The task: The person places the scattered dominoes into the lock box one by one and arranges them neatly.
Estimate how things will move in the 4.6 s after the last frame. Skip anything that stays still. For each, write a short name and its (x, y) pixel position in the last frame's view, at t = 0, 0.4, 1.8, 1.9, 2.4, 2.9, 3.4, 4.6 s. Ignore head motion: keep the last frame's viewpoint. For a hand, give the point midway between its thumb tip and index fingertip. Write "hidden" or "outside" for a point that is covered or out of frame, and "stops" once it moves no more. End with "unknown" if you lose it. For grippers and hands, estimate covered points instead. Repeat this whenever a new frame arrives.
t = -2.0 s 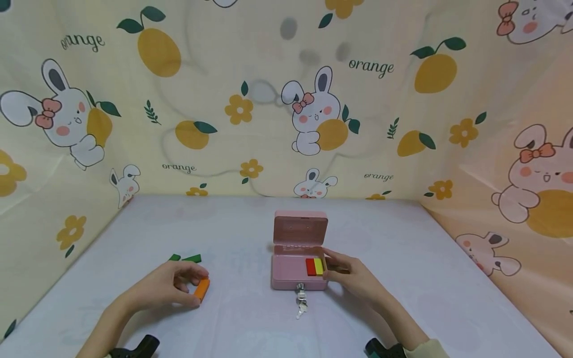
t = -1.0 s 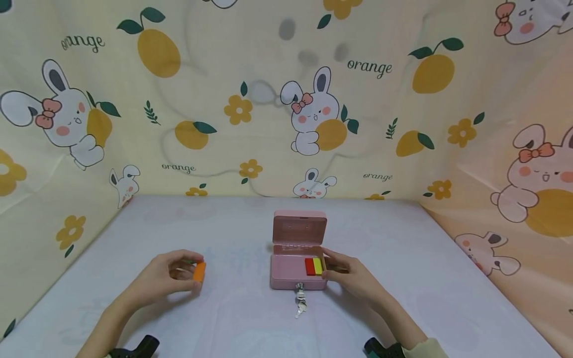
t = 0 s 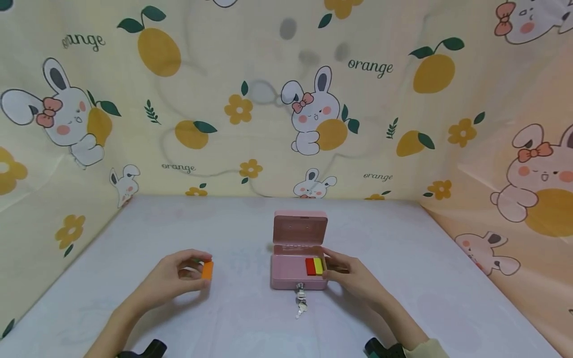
orange domino: (208, 271) (211, 268) (269, 256) (273, 256) (284, 256) (296, 256) (301, 258) (303, 267)
left hand: (216, 271) (220, 268) (278, 255) (282, 255) (293, 256) (303, 256) (310, 258) (310, 266)

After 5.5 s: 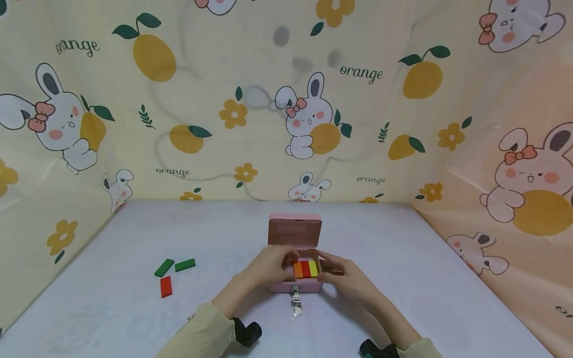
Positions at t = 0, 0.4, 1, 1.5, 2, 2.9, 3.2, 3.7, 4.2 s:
left hand: (304, 268) (304, 268) (305, 267) (305, 267) (305, 268) (294, 264) (292, 265) (283, 265) (207, 261)

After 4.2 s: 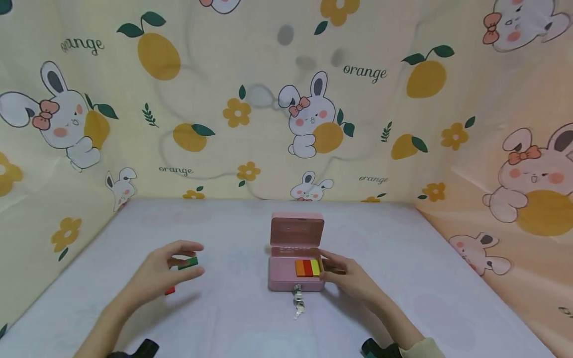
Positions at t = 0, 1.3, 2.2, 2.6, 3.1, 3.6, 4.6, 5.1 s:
red domino: (170, 289) (169, 283) (171, 283) (171, 282) (171, 283) (171, 283) (171, 279) (171, 275)
left hand: (210, 259) (177, 279) (181, 281) (180, 279) (180, 281) (179, 281) (180, 276) (179, 273)

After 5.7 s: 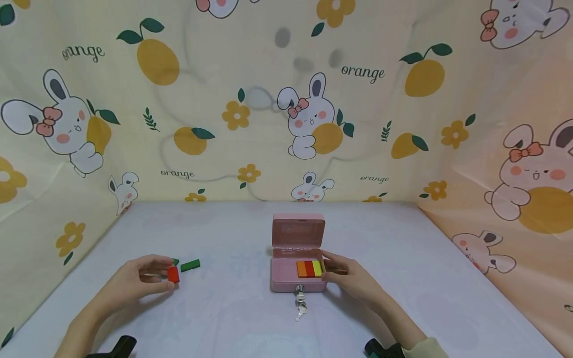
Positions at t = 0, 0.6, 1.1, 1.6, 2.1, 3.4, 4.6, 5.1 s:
red domino: (173, 274) (175, 274) (179, 275) (182, 275) (186, 276) (207, 282) (242, 274) (260, 264)
left hand: (181, 272) (183, 271) (186, 271) (190, 272) (194, 274) (212, 279) (248, 272) (266, 263)

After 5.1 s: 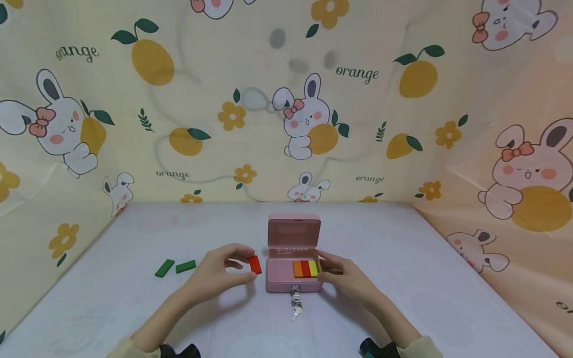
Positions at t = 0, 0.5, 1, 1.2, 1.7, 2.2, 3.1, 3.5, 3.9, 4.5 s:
red domino: (255, 265) (271, 259) (280, 258) (285, 259) (287, 259) (288, 266) stops
left hand: (262, 263) (278, 258) (287, 257) (290, 259) (293, 260) (295, 265) stops

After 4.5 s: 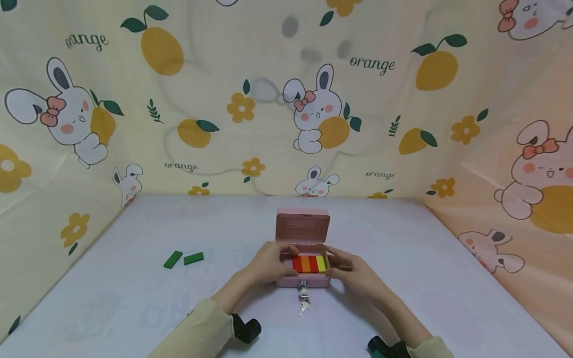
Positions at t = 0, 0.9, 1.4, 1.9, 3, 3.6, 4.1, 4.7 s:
left hand: (305, 263) (305, 264) (305, 263) (286, 254) (185, 254) (185, 258) stops

